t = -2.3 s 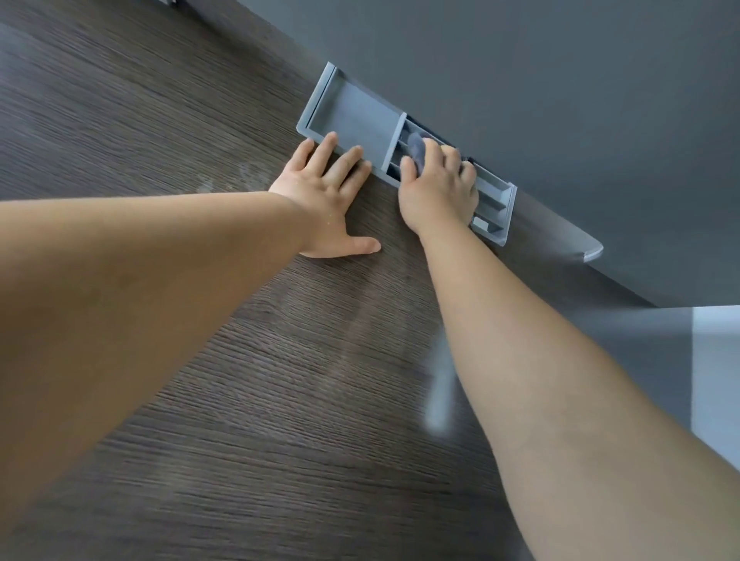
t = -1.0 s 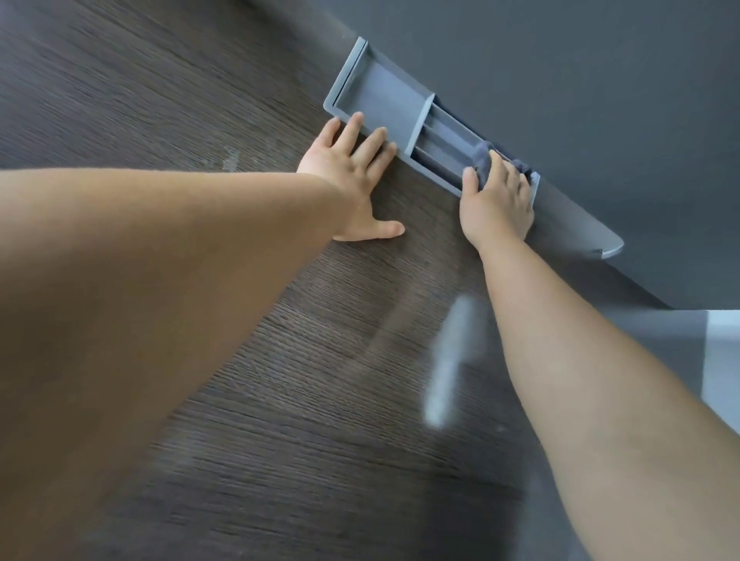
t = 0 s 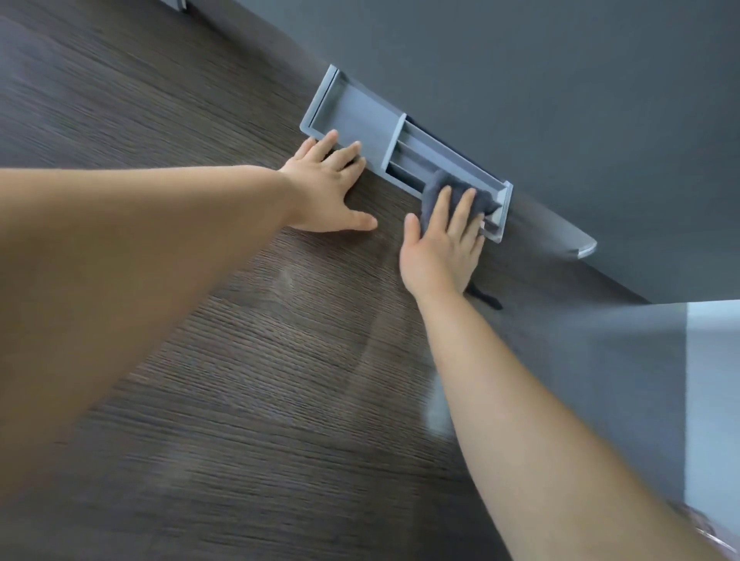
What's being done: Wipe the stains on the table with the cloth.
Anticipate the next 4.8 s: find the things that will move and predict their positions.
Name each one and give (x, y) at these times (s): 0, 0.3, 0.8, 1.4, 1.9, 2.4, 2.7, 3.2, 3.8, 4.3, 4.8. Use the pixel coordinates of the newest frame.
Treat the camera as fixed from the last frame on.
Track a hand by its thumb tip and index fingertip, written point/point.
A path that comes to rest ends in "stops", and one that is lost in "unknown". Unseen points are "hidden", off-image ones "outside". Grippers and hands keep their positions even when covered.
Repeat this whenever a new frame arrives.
gray folded cloth: (456, 206) (351, 148) (318, 110) (330, 228) (453, 312) (498, 266) (503, 278) (519, 364) (524, 464) (551, 533) outside
left hand: (375, 216)/(362, 147) (272, 178)/(249, 117) (267, 179)/(248, 117) (273, 229)/(272, 209) (392, 329)/(385, 299) (448, 370)/(415, 316) (449, 381)/(413, 318) (441, 367)/(423, 318) (470, 473)/(478, 416) (460, 553)/(475, 491) outside/(460, 534)
right hand: (415, 214)/(452, 186) (308, 155)/(339, 115) (273, 122)/(300, 81) (297, 266)/(310, 217) (428, 342)/(438, 299) (473, 281)/(489, 246) (475, 292)/(495, 257) (491, 386)/(506, 348) (502, 504)/(502, 454) (523, 555)/(536, 505) outside

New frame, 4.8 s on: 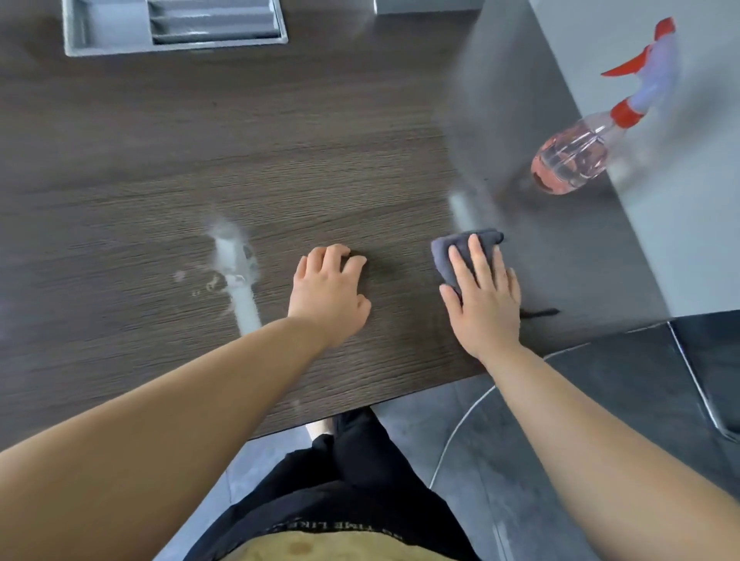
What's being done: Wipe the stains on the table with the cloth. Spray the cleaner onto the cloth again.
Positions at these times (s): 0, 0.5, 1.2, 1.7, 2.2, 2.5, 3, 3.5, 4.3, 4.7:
gray folded cloth: (471, 266) (442, 314) (460, 309) (551, 205) (457, 255) (456, 259) (453, 237) (438, 216) stops
pink spray bottle with red trigger: (601, 133) (601, 133) (601, 133) (601, 133) (601, 133) (601, 133) (601, 133) (590, 137) (528, 262) (522, 312)
left hand: (364, 289)/(361, 249) (405, 295)/(404, 264) (454, 276)/(452, 267) (526, 197)/(538, 178) (426, 236)/(439, 234) (444, 299)/(437, 282) (459, 230)/(450, 207) (465, 250)/(455, 214) (439, 281)/(429, 213) (436, 283)/(439, 224)
right hand: (443, 281)/(454, 248) (441, 321)/(441, 284) (487, 301)/(492, 281) (602, 197)/(599, 188) (493, 245)/(480, 233) (496, 252)/(482, 251) (491, 238)/(477, 225) (600, 109)/(637, 100) (512, 196)/(502, 159) (479, 254)/(462, 239)

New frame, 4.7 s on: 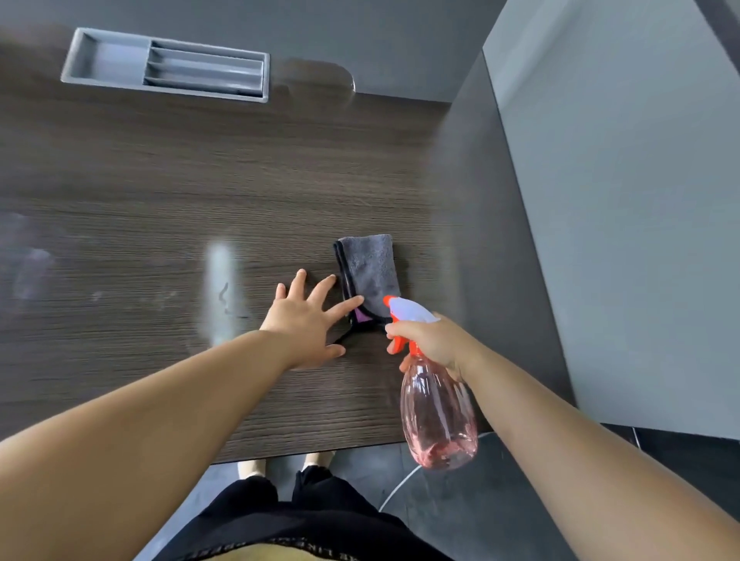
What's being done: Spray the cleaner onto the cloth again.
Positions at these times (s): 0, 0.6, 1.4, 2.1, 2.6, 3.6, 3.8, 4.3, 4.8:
pink spray bottle with red trigger: (431, 387) (419, 350) (441, 385) (439, 391) (453, 406) (430, 338) (439, 355) (455, 372) (502, 267)
right hand: (386, 326)/(380, 307) (376, 278)/(375, 261) (391, 315)/(390, 302) (385, 322)/(385, 306) (403, 338)/(401, 331) (388, 274)/(388, 269) (396, 293)/(393, 270) (422, 301)/(422, 270) (508, 221)/(519, 205)

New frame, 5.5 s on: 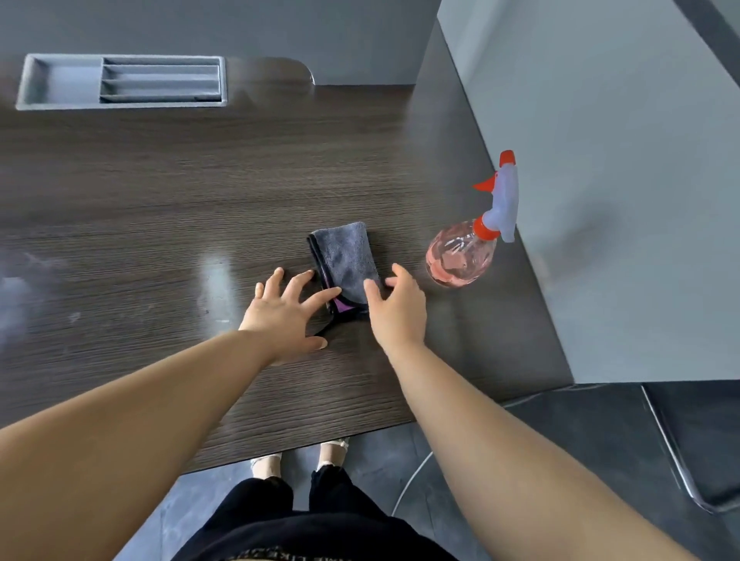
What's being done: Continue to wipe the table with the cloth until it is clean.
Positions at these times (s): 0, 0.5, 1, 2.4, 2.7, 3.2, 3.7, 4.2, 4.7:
gray folded cloth: (345, 268) (368, 273) (367, 298) (371, 171) (345, 164) (361, 123) (335, 111) (265, 115) (250, 123)
left hand: (331, 336)/(338, 278) (295, 306)/(298, 266) (270, 300)/(269, 266) (260, 217)/(239, 169) stops
right hand: (369, 279)/(395, 262) (378, 310)/(377, 292) (355, 320)/(347, 288) (350, 172)/(367, 150) (338, 176)/(337, 156) (348, 125)/(363, 105) (310, 117)/(329, 93) (248, 133)/(247, 101) (249, 144)/(234, 120)

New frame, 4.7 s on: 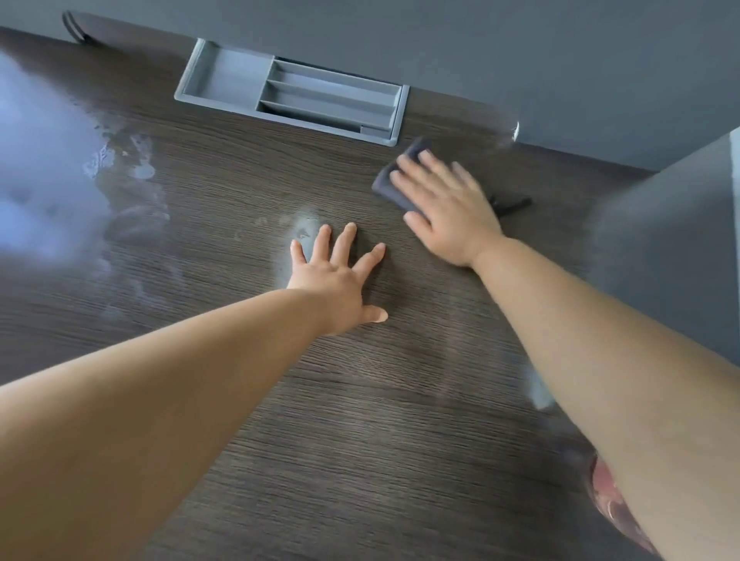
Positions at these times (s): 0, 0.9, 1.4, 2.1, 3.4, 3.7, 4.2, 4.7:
gray folded cloth: (417, 185) (477, 337) (385, 465) outside (307, 430) (221, 461) (254, 421) (321, 387)
left hand: (389, 307)/(381, 235) (310, 377)/(327, 328) (276, 471)/(301, 416) (294, 524)/(303, 452) (125, 451)/(142, 392) (136, 454)/(152, 386) (156, 489)/(150, 386) (160, 479)/(155, 391)
right hand: (406, 209)/(398, 170) (434, 324)/(474, 293) (334, 464)/(380, 422) outside/(516, 524) (276, 462)/(295, 400) (177, 514)/(198, 442) (221, 461)/(242, 398) (278, 403)/(313, 354)

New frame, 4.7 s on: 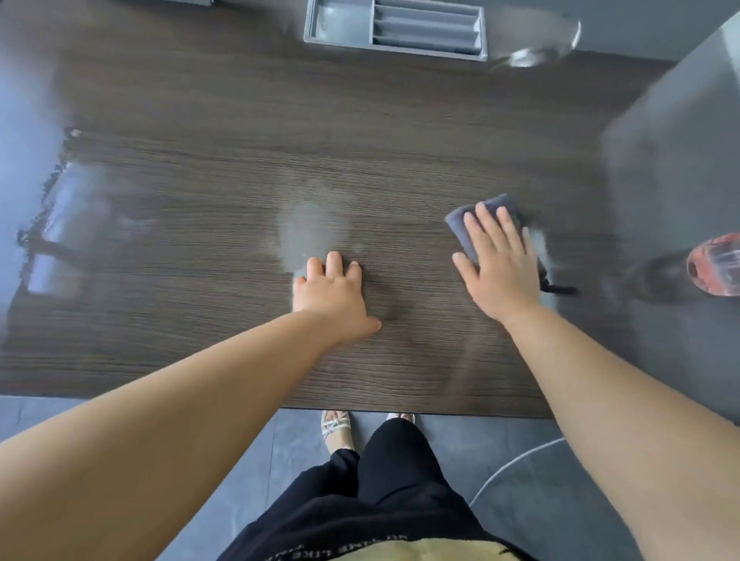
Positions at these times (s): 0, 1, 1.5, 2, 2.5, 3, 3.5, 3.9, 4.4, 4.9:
gray folded cloth: (488, 234) (546, 140) (512, 117) (477, 111) (427, 89) (407, 80) (401, 94) (348, 133) (339, 115) (366, 106)
left hand: (385, 316)/(355, 261) (413, 206)/(377, 159) (413, 208)/(377, 160) (391, 147)/(356, 106) (387, 155)/(344, 105) (387, 153)/(345, 101) (362, 141)/(337, 93) (280, 123)/(274, 93) (275, 175)/(247, 114) (275, 176)/(248, 114)
right hand: (455, 253)/(469, 217) (507, 137)/(538, 116) (469, 116)/(497, 92) (434, 111)/(461, 86) (393, 99)/(414, 65) (380, 99)/(390, 64) (388, 118)/(382, 93) (333, 165)/(329, 136) (319, 141)/(325, 111) (342, 119)/(356, 92)

